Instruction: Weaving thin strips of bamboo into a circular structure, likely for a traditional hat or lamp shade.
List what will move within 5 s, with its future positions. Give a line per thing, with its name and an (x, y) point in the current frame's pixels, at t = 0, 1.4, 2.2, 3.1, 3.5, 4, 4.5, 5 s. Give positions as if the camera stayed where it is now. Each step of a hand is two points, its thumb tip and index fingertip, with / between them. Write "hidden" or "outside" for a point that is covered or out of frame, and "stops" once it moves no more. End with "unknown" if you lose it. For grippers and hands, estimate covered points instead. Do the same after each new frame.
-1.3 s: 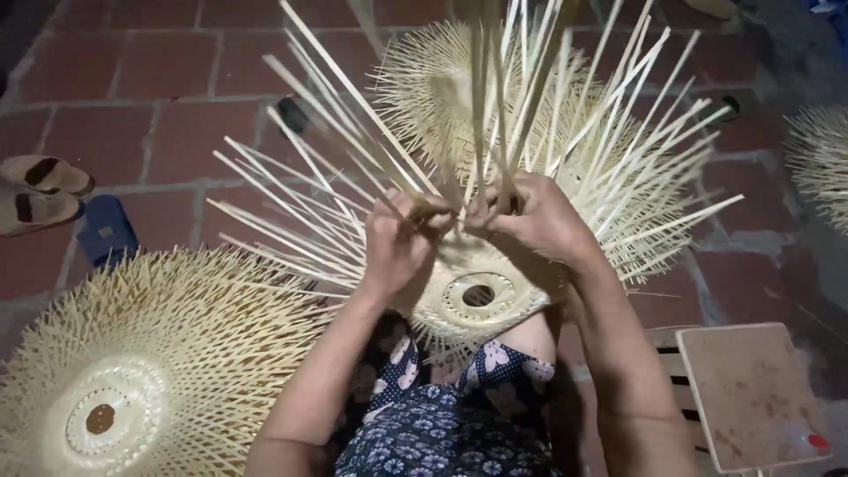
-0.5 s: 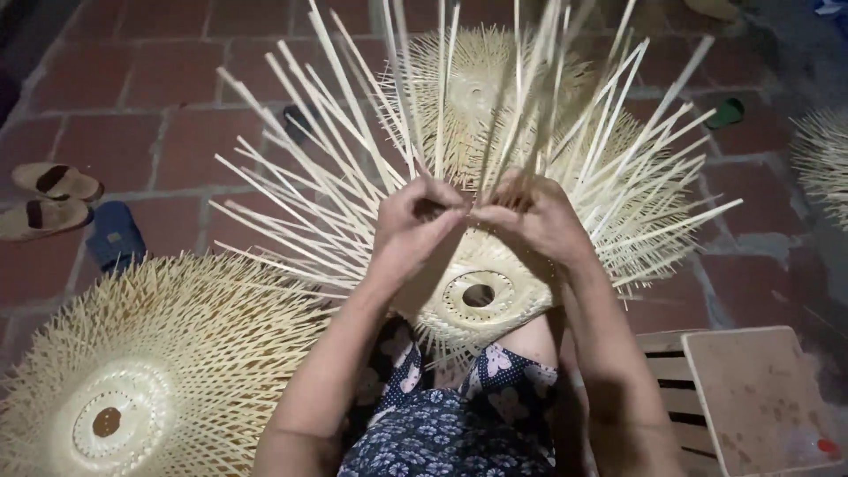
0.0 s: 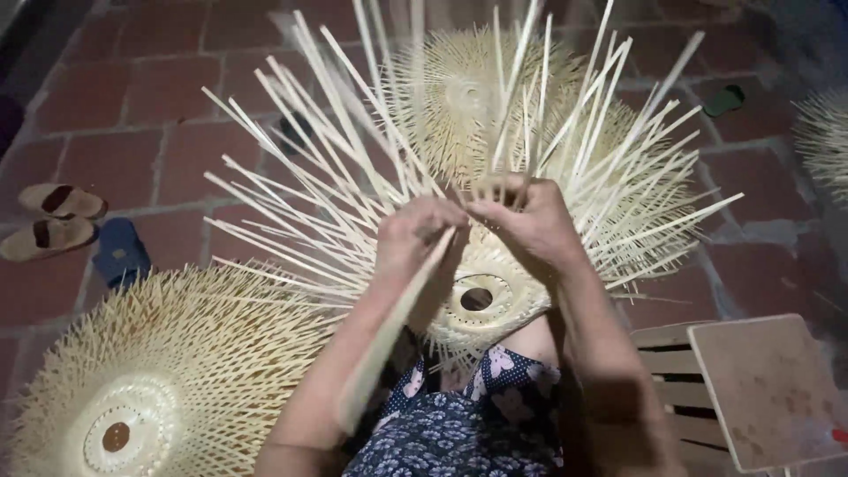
partly woven bamboo disc with long loose strips: (477, 274) (482, 279) (487, 283) (487, 286) (486, 289) stops
left hand: (452, 214)/(462, 218) (484, 219)/(486, 218) (502, 224)/(504, 177) (508, 232)/(512, 221) (515, 239)/(525, 198) (491, 223)/(509, 220) (518, 236)/(524, 241) (507, 224)/(521, 219)
right hand: (475, 207)/(476, 203) (497, 208)/(493, 203) (544, 240)/(540, 230) (540, 228)/(541, 216) (550, 238)/(550, 223) (550, 227)/(555, 217) (547, 215)/(553, 189) (538, 249)/(538, 222)

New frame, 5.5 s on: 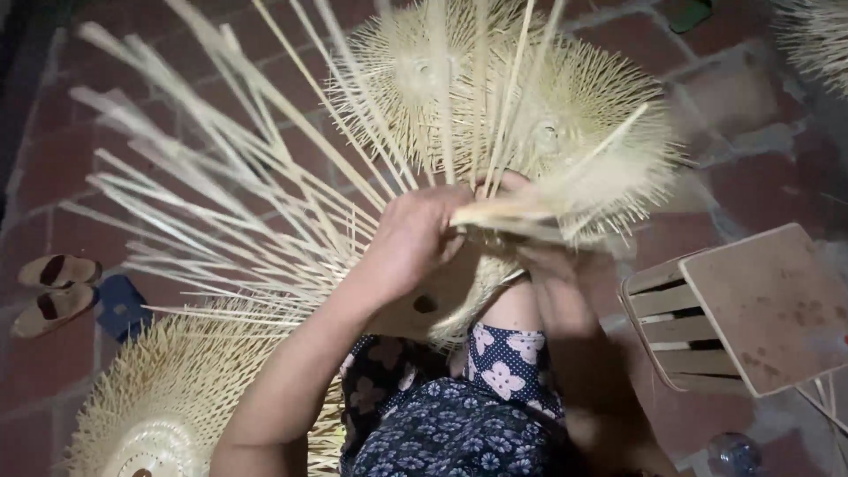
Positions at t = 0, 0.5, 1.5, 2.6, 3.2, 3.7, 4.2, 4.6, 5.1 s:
partly woven bamboo disc with long loose strips: (444, 277) (447, 278) (447, 135) (437, 275) (431, 275) (437, 274) stops
left hand: (460, 215)/(472, 222) (458, 214)/(470, 211) (423, 118)/(398, 87) (401, 214)/(397, 213) (369, 261)/(326, 254) (412, 226)/(401, 220) (416, 229)/(422, 225) (430, 213)/(416, 188) (419, 203)/(416, 198)
right hand: (493, 215)/(491, 197) (506, 215)/(482, 174) (505, 77)/(525, 41) (429, 223)/(438, 197) (418, 220)/(423, 199) (418, 213)/(428, 208) (430, 214)/(428, 210) (452, 221)/(443, 207) (454, 228)/(452, 218)

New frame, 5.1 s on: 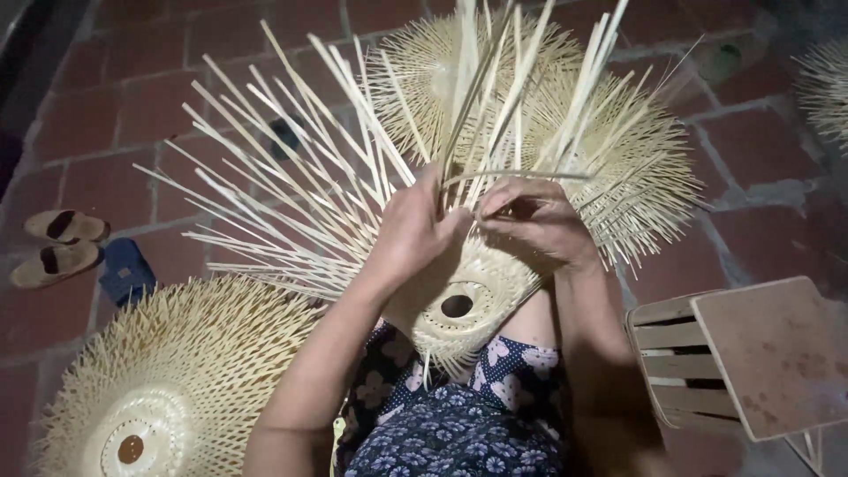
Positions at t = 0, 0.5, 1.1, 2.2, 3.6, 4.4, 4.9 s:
left hand: (453, 204)/(450, 198) (454, 202)/(449, 216) (464, 209)/(464, 214) (477, 217)/(471, 222) (483, 223)/(483, 241) (429, 228)/(428, 208) (423, 219)/(422, 204)
right hand: (488, 231)/(488, 222) (487, 214)/(482, 197) (508, 227)/(507, 221) (527, 193)/(540, 166) (517, 214)/(511, 172) (499, 214)/(518, 181) (478, 239)/(493, 180)

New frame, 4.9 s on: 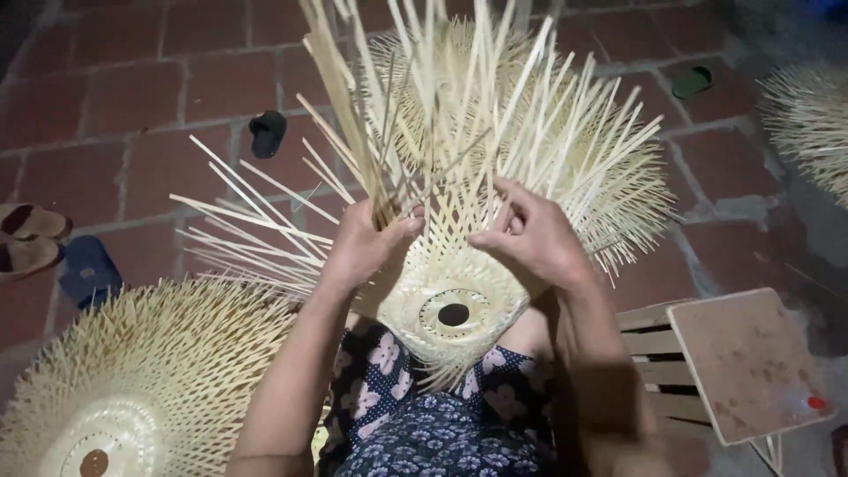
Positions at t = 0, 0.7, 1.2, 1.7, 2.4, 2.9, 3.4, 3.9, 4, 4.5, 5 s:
left hand: (419, 222)/(417, 208) (422, 226)/(420, 218) (408, 216)/(382, 173) (434, 229)/(429, 219) (449, 215)/(450, 210) (463, 235)/(460, 202) (467, 217)/(464, 214) (456, 218)/(450, 235) (461, 220)/(449, 212) (456, 224)/(450, 229) (468, 253)/(477, 225)
right hand: (473, 245)/(489, 186) (437, 247)/(441, 194) (438, 238)/(453, 230) (444, 229)/(450, 220) (474, 233)/(467, 220) (473, 230)/(464, 215) (487, 213)/(482, 216) (483, 219)/(481, 211) (494, 236)/(493, 231) (489, 237)/(486, 228) (496, 236)/(493, 222)

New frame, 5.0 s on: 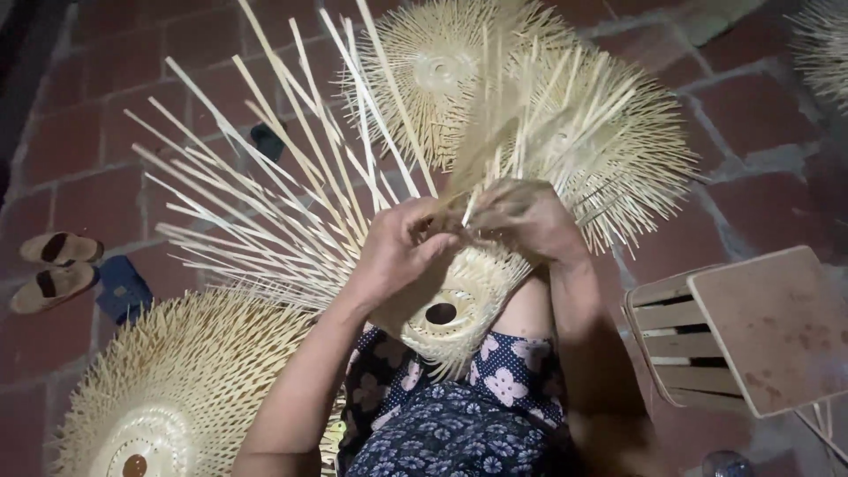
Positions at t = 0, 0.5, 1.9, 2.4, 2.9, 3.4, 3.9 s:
partly woven bamboo disc with long loose strips: (452, 288) (457, 285) (449, 250) (440, 261) stops
left hand: (458, 244)/(465, 215) (470, 239)/(473, 221) (421, 201)/(416, 182) (428, 179)/(389, 134) (420, 196)/(422, 189) (428, 215)/(426, 209) (437, 202)/(426, 167)
right hand: (485, 224)/(480, 210) (506, 216)/(497, 207) (434, 207)/(447, 195) (416, 223)/(414, 209) (441, 200)/(437, 183) (442, 194)/(437, 175) (456, 216)/(457, 206)

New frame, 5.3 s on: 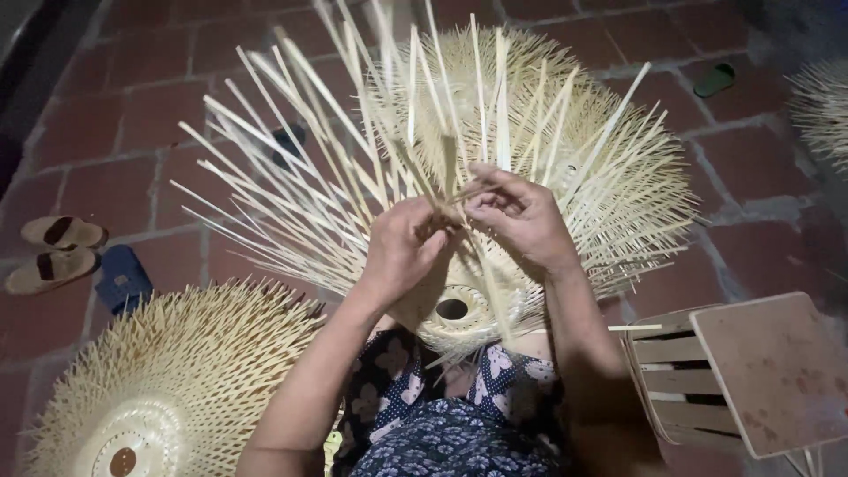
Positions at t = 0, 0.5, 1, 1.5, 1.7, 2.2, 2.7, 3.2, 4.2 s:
partly woven bamboo disc with long loose strips: (458, 282) (465, 285) (457, 286) (462, 285) (461, 287) (460, 287) (463, 263) (454, 282) (450, 294)
left hand: (451, 236)/(452, 226) (464, 238)/(469, 226) (453, 234)/(454, 226) (475, 225)/(470, 223) (475, 227)/(470, 179) (476, 231)/(472, 184) (465, 204)/(467, 200) (426, 226)/(425, 216) (440, 210)/(413, 166)
right hand: (473, 212)/(467, 181) (478, 228)/(483, 192) (468, 238)/(475, 232) (481, 222)/(477, 213) (494, 235)/(495, 223) (500, 229)/(504, 217) (556, 172)/(548, 156) (473, 230)/(485, 206) (444, 245)/(455, 253)

